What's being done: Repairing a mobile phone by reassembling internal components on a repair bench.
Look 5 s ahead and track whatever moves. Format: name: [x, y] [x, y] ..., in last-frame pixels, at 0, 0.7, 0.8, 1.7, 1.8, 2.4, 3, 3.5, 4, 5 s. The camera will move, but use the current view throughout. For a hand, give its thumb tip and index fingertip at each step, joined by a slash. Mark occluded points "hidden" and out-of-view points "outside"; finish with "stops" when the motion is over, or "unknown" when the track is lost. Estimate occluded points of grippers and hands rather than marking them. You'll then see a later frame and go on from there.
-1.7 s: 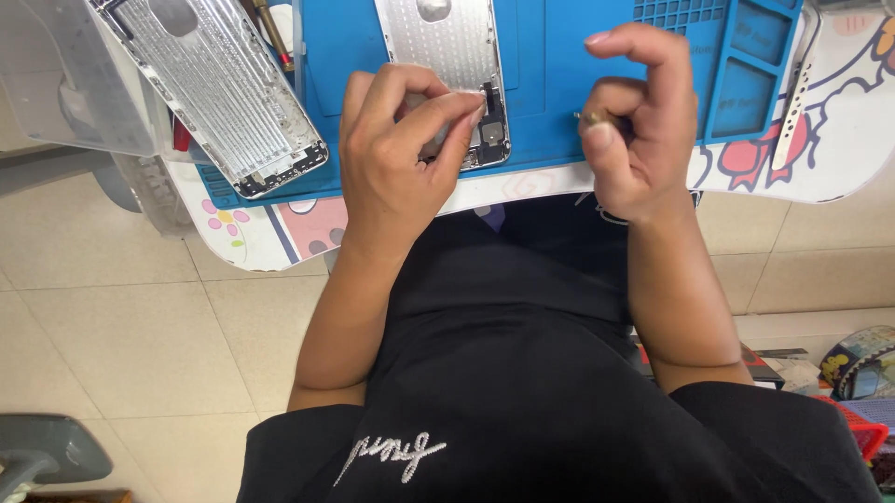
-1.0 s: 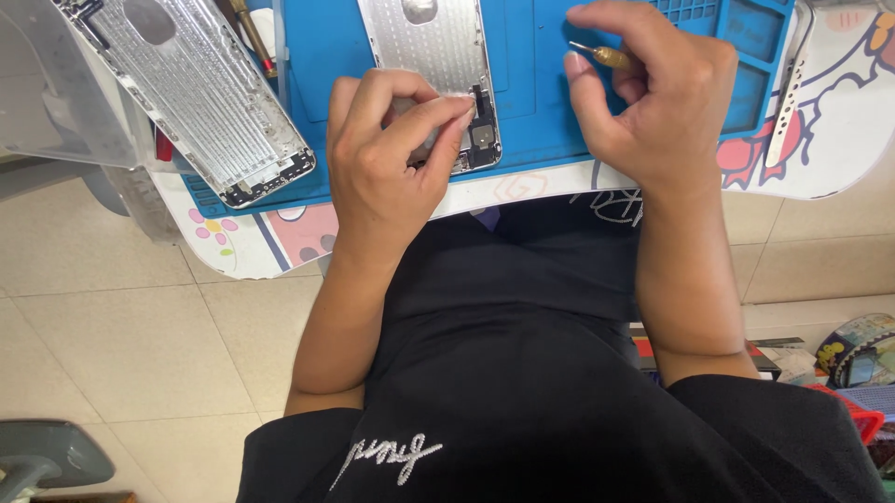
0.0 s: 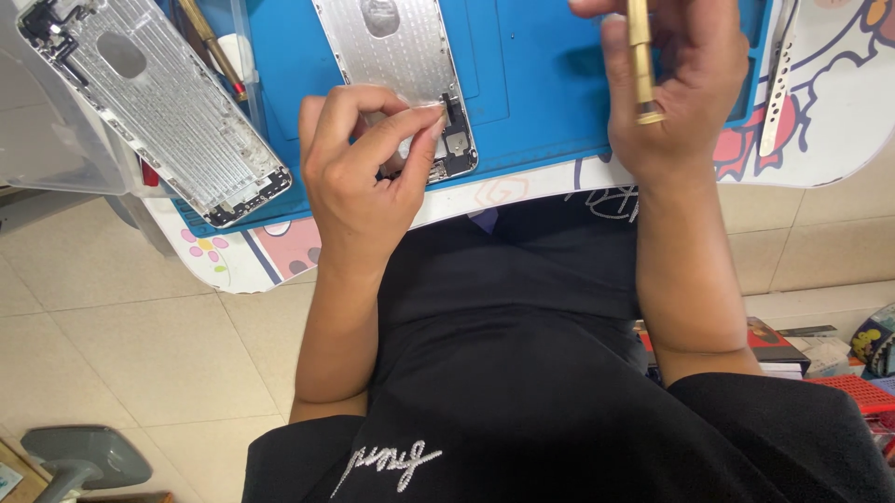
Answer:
gold precision screwdriver: [640, 49] [631, 38] [632, 37] [639, 27] [637, 38] [614, 66] [610, 70] [619, 62] [614, 87] [593, 104]
tiny screw: hidden [514, 39] [514, 39] [521, 49] [521, 80] hidden hidden hidden hidden hidden
right hand: [608, 16]/outside [587, 31]/[587, 38] [586, 30]/[585, 38] [595, 24]/[597, 29] [596, 31]/[596, 41] [568, 63]/[580, 55] [569, 64]/[576, 59] [577, 50]/[579, 54] [601, 85]/[595, 70] [585, 128]/[589, 77]

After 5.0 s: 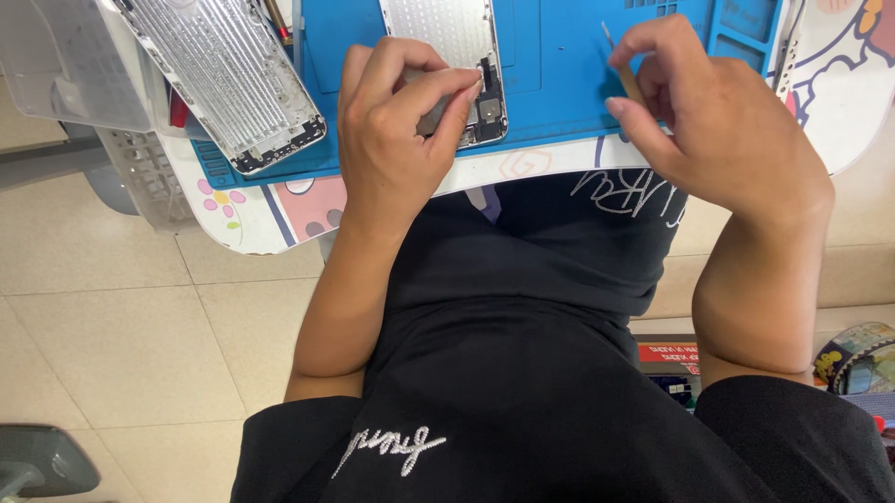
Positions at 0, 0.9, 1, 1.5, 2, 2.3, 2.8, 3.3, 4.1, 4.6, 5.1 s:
gold precision screwdriver: [629, 81] [688, 30] [680, 33] [670, 35] [668, 38] [663, 39] [666, 38] [626, 65] [589, 66] stops
tiny screw: hidden [563, 49] [563, 49] [563, 49] [563, 49] [563, 49] [562, 59] [511, 69] [483, 68] stops
right hand: [619, 105]/[628, 54] [656, 19]/[637, 33] [648, 22]/[632, 38] [636, 23]/[623, 41] [630, 28]/[623, 44] [628, 30]/[619, 45] [632, 34]/[621, 45] [570, 62]/[586, 66] [537, 57]/[538, 60] stops

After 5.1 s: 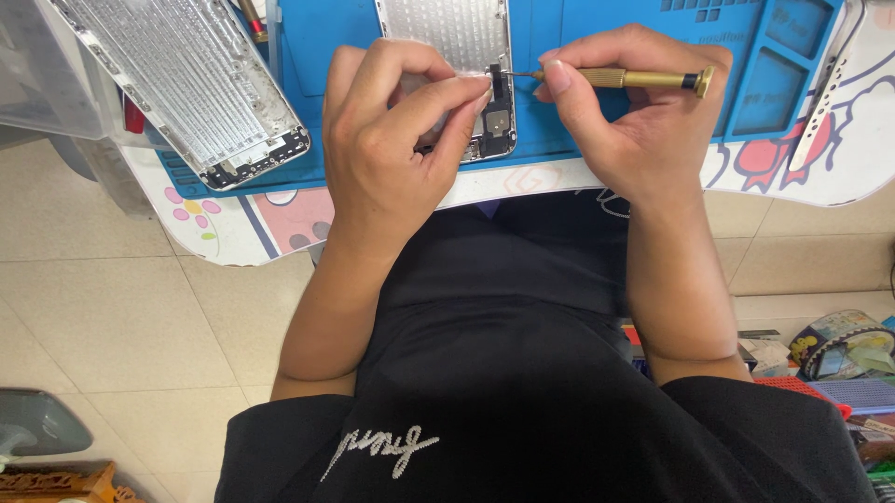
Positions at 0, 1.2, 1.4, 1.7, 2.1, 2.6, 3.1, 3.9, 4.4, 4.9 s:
gold precision screwdriver: [615, 78] [556, 76] [542, 78] [525, 62] [507, 97] [513, 80] [515, 86] [529, 72] [521, 77] [545, 53]
left hand: [485, 93]/[482, 78] [482, 101]/[475, 90] stops
right hand: [557, 63]/[559, 69] [508, 91]/[499, 79] [499, 83]/[504, 58] [491, 82]/outside [498, 88]/[526, 69] [497, 88]/[568, 74] [503, 99]/[577, 71] [510, 88]/[569, 49] [511, 80]/[557, 54] [509, 73]/[559, 47]

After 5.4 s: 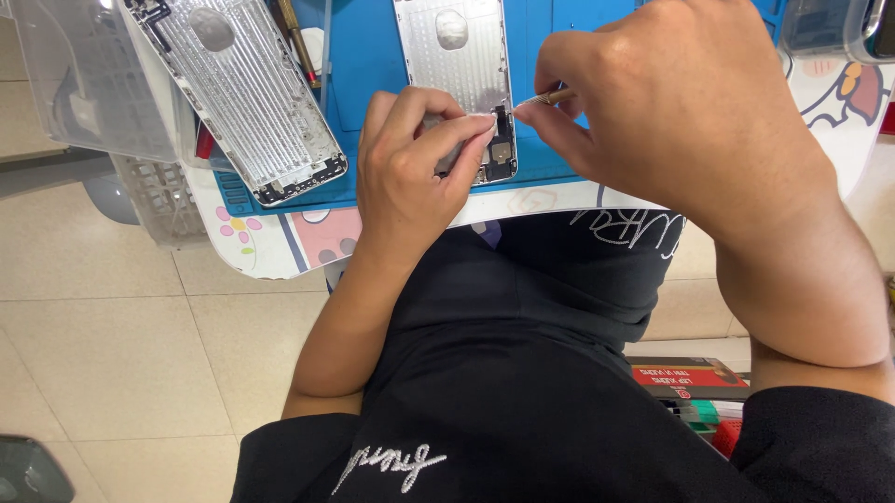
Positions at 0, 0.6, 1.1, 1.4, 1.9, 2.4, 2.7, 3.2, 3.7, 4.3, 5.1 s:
gold precision screwdriver: [558, 96] [635, 46] [591, 95] [589, 99] [590, 96] [587, 99] [574, 109] [511, 100] [510, 107] [509, 118] [640, 62]
left hand: [489, 134]/[488, 121] [489, 129]/[486, 108] [486, 120]/[488, 98] [483, 118]/[488, 98] [485, 116]/[488, 99] [486, 118]/[488, 98] [484, 124]/[485, 107] [479, 127]/[480, 108] [477, 130]/[479, 112] stops
right hand: [530, 108]/[569, 85] [615, 53]/[624, 40] [555, 90]/[567, 84] [549, 99]/[565, 86] [550, 100]/[568, 85] [548, 97]/[567, 88] [526, 122]/[546, 100] [564, 112]/[575, 100] [532, 119]/[549, 118] [532, 120]/[552, 110] [626, 53]/[636, 45]

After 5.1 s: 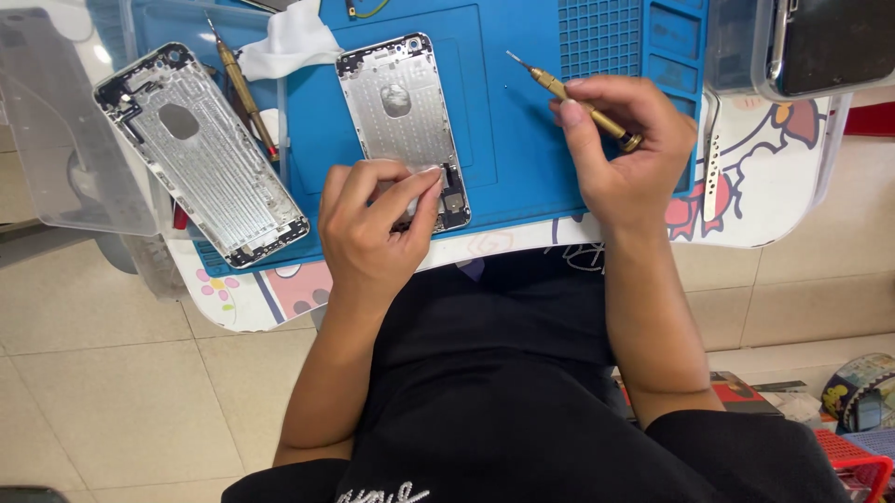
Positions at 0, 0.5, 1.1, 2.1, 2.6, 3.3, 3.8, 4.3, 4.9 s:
gold precision screwdriver: [583, 106] [593, 124] [590, 106] [584, 104] [612, 115] [556, 161] [549, 165] [561, 189] [382, 281]
tiny screw: [506, 87] [506, 87] [506, 87] [508, 85] [516, 109] [470, 193] [469, 194] hidden hidden
left hand: [438, 181]/[436, 170] [438, 178]/[427, 149] [428, 172]/[427, 148] [428, 174]/[428, 145] [405, 185]/[404, 144] [482, 220]/[459, 187] [471, 204]/[458, 194] [458, 206]/[454, 201] [400, 331]/[393, 324]
right hand: [569, 99]/[576, 92] [567, 114]/[577, 107] [579, 97]/[570, 96] [570, 97]/[564, 92] [607, 110]/[601, 107] [552, 162]/[539, 154] [544, 170]/[530, 157] [554, 181]/[541, 178] [450, 340]/[464, 308]

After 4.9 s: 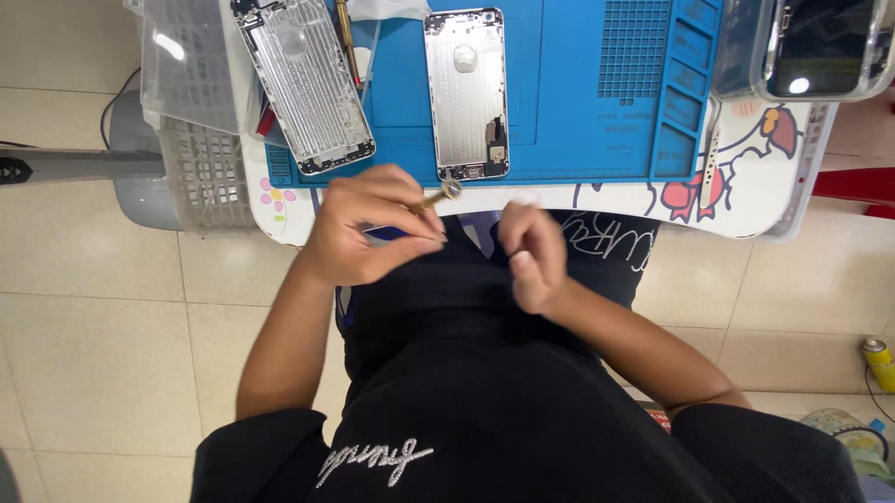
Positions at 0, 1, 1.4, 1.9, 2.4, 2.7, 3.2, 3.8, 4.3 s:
gold precision screwdriver: [432, 198] [460, 106] [464, 125] [571, 120] [578, 138] [576, 138] [579, 135] [595, 127] [589, 127]
left hand: [438, 249]/[434, 241] [468, 171]/[466, 166] [481, 167]/[478, 157] [493, 166]/[484, 156] [497, 156]/[490, 146] [499, 158]/[493, 149] [500, 159]/[494, 149] [491, 161]/[493, 133] [463, 142]/[495, 116]
right hand: [474, 276]/[487, 256] [320, 438]/[335, 425] [470, 253]/[486, 265] [565, 124]/[553, 122] [610, 132]/[587, 129] [605, 133]/[583, 129] [606, 127]/[581, 128] [629, 122]/[599, 117] [621, 129]/[596, 119]

